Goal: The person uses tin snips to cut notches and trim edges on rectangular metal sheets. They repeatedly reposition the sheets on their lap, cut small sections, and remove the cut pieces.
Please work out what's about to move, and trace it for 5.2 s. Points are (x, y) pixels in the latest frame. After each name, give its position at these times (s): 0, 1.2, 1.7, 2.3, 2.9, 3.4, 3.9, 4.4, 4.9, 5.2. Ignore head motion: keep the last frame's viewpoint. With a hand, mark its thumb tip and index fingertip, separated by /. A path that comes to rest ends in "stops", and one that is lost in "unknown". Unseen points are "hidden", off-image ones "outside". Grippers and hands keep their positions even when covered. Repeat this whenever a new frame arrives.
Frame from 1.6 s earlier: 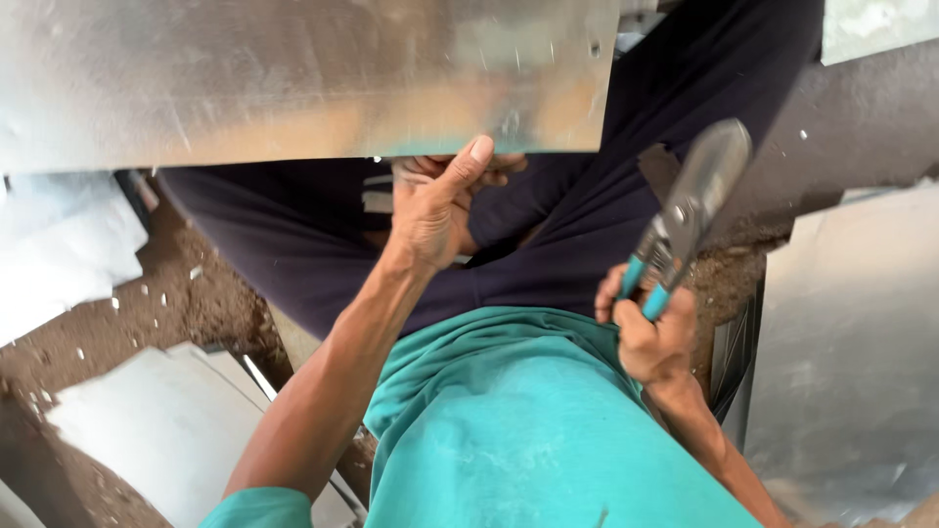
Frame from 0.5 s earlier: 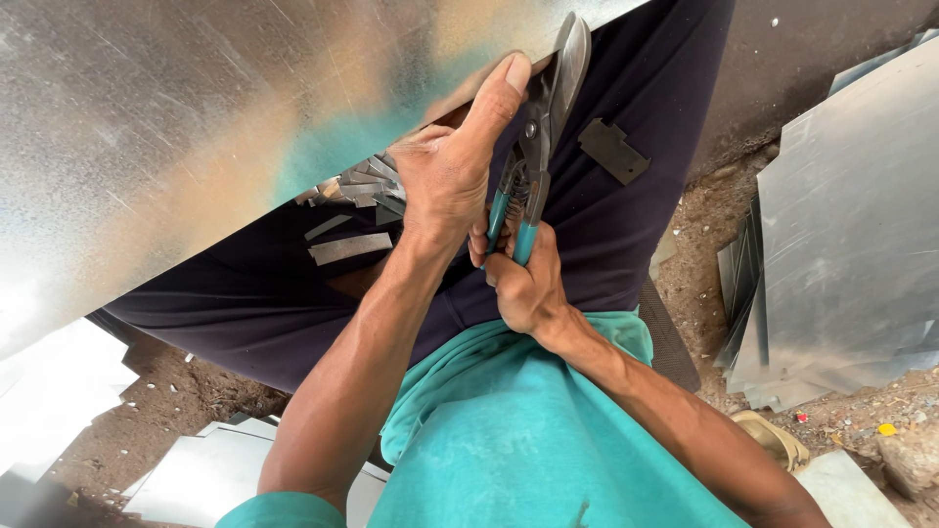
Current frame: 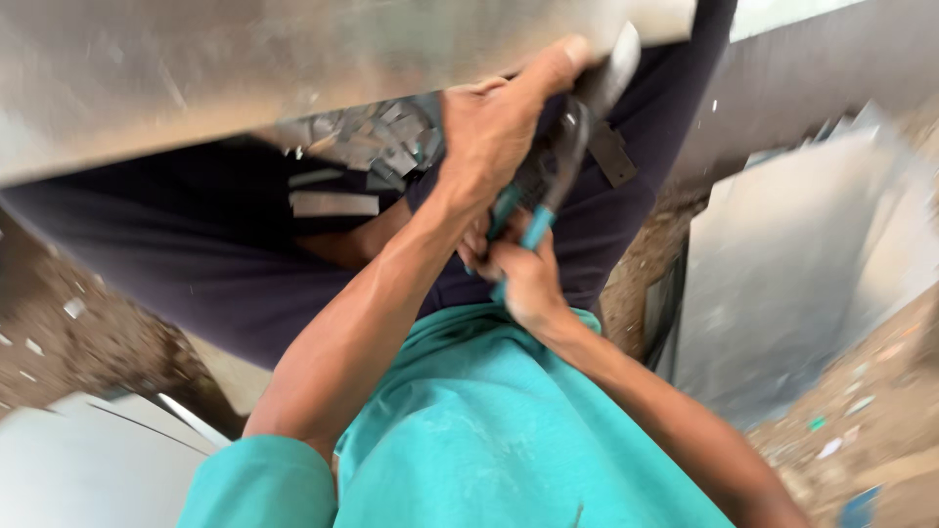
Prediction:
teal-handled tin snips: (565, 154) (507, 165) (483, 170) (605, 202) (566, 147) (578, 155) (572, 185) (595, 177) (549, 152) (594, 139)
large galvanized metal sheet: (293, 62) (329, 142) (303, 155) (359, 137) (306, 66) (300, 81) (283, 89) (292, 96) (262, 86) (253, 87)
left hand: (574, 52)/(570, 43) (365, 195)/(306, 134) (370, 209)/(339, 159) (388, 196)/(397, 181) (528, 61)/(540, 45) (535, 73)/(545, 71) (454, 84)/(485, 78) (470, 90)/(490, 79) (512, 79)/(527, 80) (497, 77)/(508, 63)
right hand: (496, 260)/(489, 245) (574, 225)/(562, 212) (546, 218)/(544, 217) (635, 310)/(604, 289) (556, 275)/(534, 242) (556, 272)/(541, 253) (592, 297)/(566, 262) (629, 267)/(618, 263) (507, 280)/(493, 248) (598, 235)/(591, 230)

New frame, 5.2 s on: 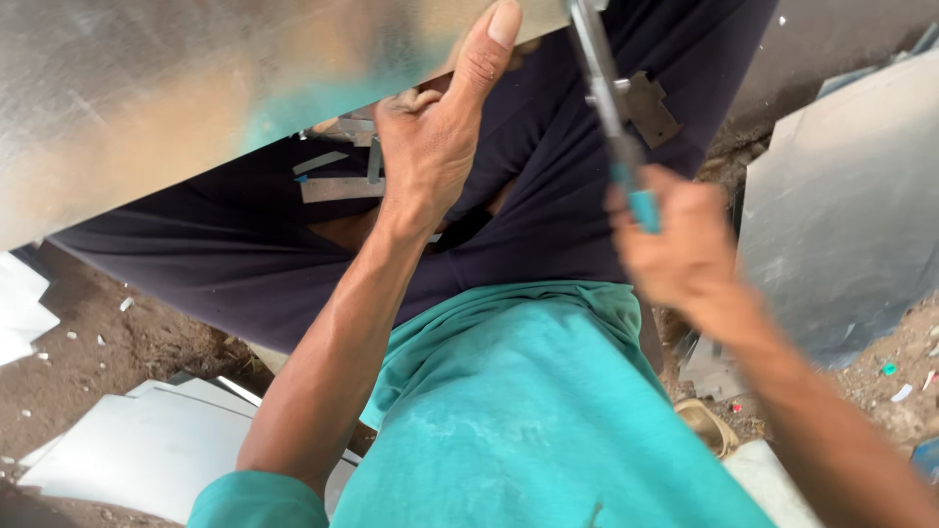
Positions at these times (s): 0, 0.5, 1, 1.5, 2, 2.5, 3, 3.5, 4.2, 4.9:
teal-handled tin snips: (609, 106) (622, 108) (564, 151) (569, 119) (653, 181) (674, 191) (590, 166) (560, 92) (551, 119) (583, 154)
large galvanized metal sheet: (220, 85) (220, 77) (216, 77) (232, 71) (271, 43) (286, 20) (286, 51) (320, 41) (218, 107) (213, 109)
left hand: (492, 48)/(505, 28) (482, 50)/(501, 18) (514, 32)/outside (518, 39)/(518, 11) (655, 19)/outside (486, 79)/(509, 67) (350, 61)/(380, 43) (372, 54)/(399, 34) (517, 40)/outside (505, 16)/(508, 17)
right hand: (615, 214)/(608, 208) (678, 216)/(650, 195) (534, 297)/(502, 231) (518, 222)/(515, 204) (635, 287)/(621, 274) (647, 275)/(631, 262) (639, 254)/(592, 219) (626, 182)/(597, 162) (508, 264)/(492, 229) (602, 257)/(594, 251)

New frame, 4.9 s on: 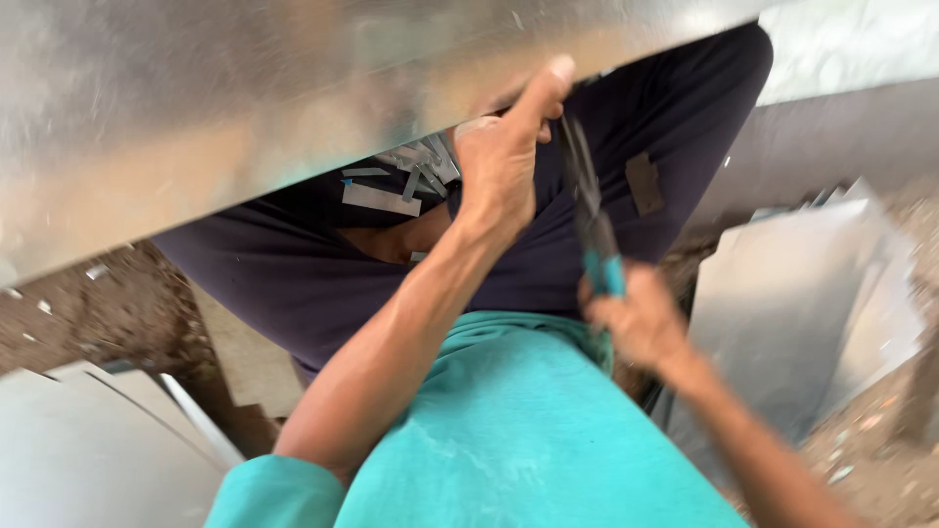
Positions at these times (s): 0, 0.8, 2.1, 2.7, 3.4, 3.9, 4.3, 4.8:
teal-handled tin snips: (590, 213) (564, 244) (324, 205) (429, 188) (546, 176) (604, 273) stops
large galvanized metal sheet: (293, 95) (364, 61) (290, 152) (299, 159) (280, 143) (305, 137) (340, 125) (256, 103)
left hand: (558, 82)/(554, 86) (145, 183)/(183, 151) (308, 169)/(318, 145) (478, 138)/(483, 116) (477, 94)/(475, 98) (521, 103)/(516, 104) (563, 201)/(539, 143) (106, 137)/(31, 136)
right hand: (593, 305)/(585, 301) (659, 250)/(640, 222) (532, 213)/(513, 206) (513, 307)/(496, 284) (647, 243)/(651, 221) (535, 230)/(543, 201) (494, 207)/(483, 181) (502, 79)/(485, 49)

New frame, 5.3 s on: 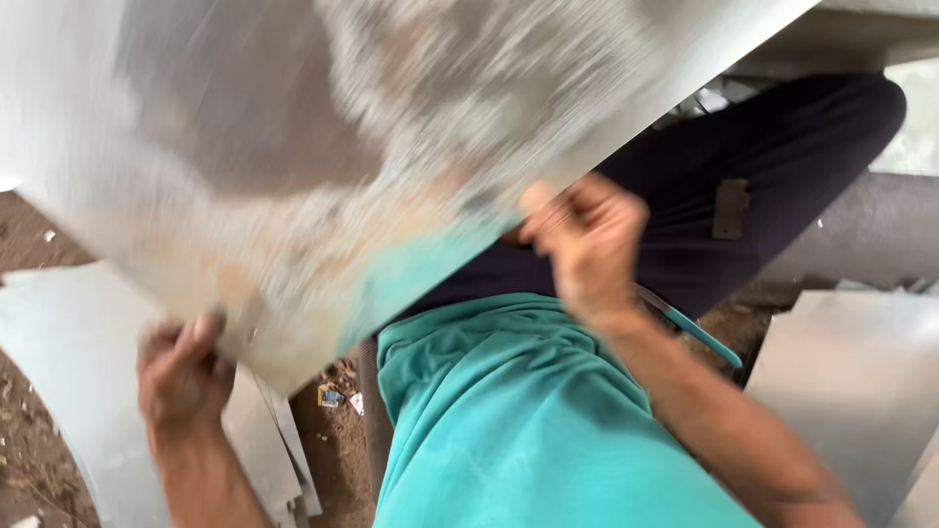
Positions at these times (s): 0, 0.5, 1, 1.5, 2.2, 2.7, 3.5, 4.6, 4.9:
teal-handled tin snips: (668, 312) (668, 312) (668, 312) (668, 312) (668, 312) (618, 312) (694, 256) (550, 287) (450, 267)
large galvanized metal sheet: (352, 132) (378, 79) (424, 88) (424, 96) (420, 98) (440, 95) (505, 112) (376, 148) (378, 135)
small dark notched metal template: (729, 208) (729, 208) (723, 157) hidden hidden (636, 195) stops
left hand: (213, 318)/(207, 333) (424, 225)/(429, 235) (566, 162)/(574, 172) (566, 156)/(571, 159) (558, 152)/(562, 171) (445, 133)/(463, 147) (644, 173)/(658, 165) (268, 187)/(271, 181) (360, 242)/(371, 231)
right hand: (546, 202)/(547, 217) (682, 105)/(707, 118) (732, 157)/(739, 136) (624, 243)/(621, 246) (681, 144)/(685, 124) (659, 372)/(691, 308) (649, 365)/(619, 312) (620, 359)/(592, 330) (545, 335)/(509, 291)

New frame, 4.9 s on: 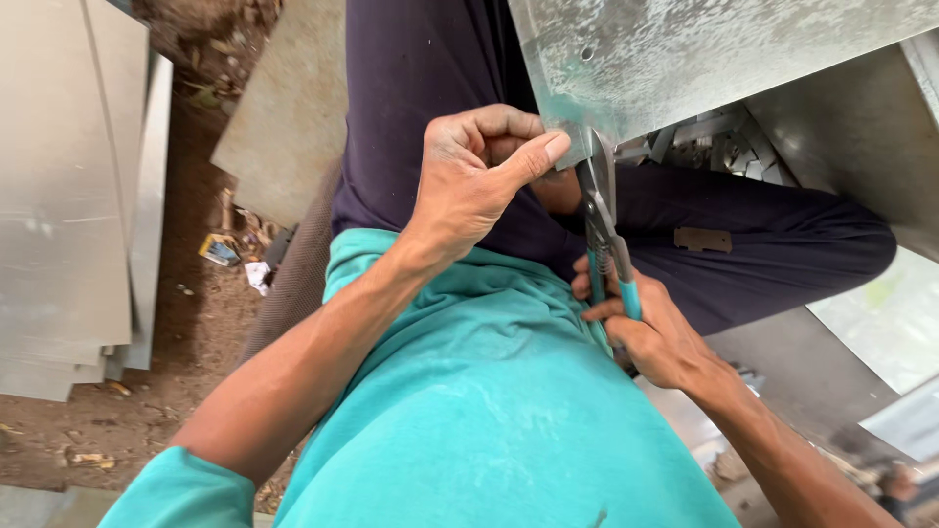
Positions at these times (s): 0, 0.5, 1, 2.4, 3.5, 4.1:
teal-handled tin snips: (605, 227) (609, 214) (635, 212) (663, 247) (567, 85) (740, 309)
large galvanized metal sheet: (690, 56) (686, 61) (729, 57) outside outside (742, 36)
left hand: (550, 145)/(554, 139) (561, 134)/(561, 140) (609, 161)/(598, 170) (592, 124)/(549, 162) outside (778, 227)/(769, 211)
right hand: (619, 332)/(581, 270) (619, 299)/(597, 280) (636, 279)/(624, 268) (655, 312)/(638, 301) (639, 165)/(637, 160) (645, 374)/(633, 309)

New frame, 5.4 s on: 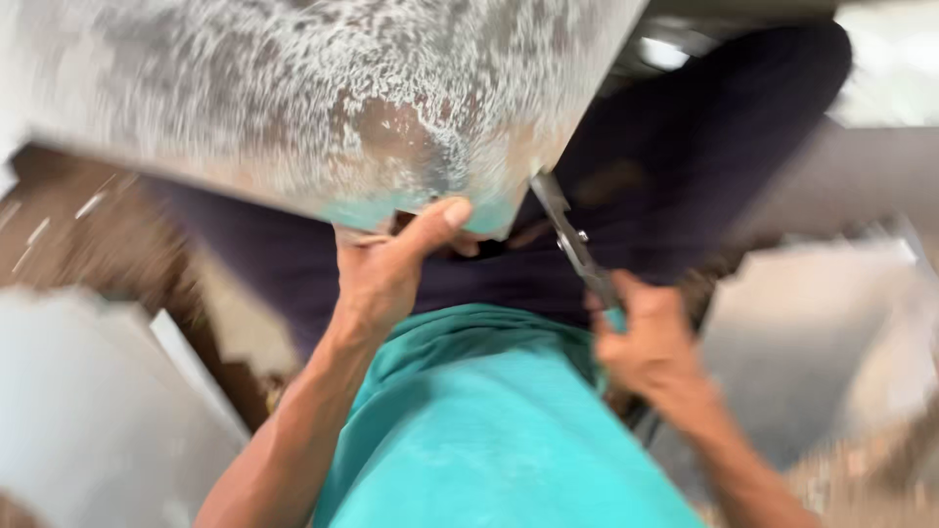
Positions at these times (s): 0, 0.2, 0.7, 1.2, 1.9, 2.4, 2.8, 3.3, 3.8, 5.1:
teal-handled tin snips: (577, 249) (538, 214) (529, 197) (560, 254) (520, 284) (489, 306) stops
large galvanized metal sheet: (337, 95) (351, 108) (373, 119) (299, 30) (299, 30) outside outside outside outside outside
narrow metal offcut strip: hidden hidden (423, 174) (415, 157) hidden hidden hidden hidden hidden hidden
left hand: (464, 207)/(459, 193) (387, 207)/(388, 199) (367, 196)/(369, 181) (394, 175)/(398, 143) (634, 334)/(649, 283) outside outside (319, 136)/(333, 200) outside (388, 152)/(386, 134)
right hand: (588, 299)/(581, 291) (590, 288)/(570, 272) (570, 258)/(561, 253) (590, 334)/(603, 326) (412, 274)/(403, 268) (492, 146)/(488, 174) (727, 277)/(711, 275) (851, 179)/(833, 203) outside (801, 120)/(800, 126)

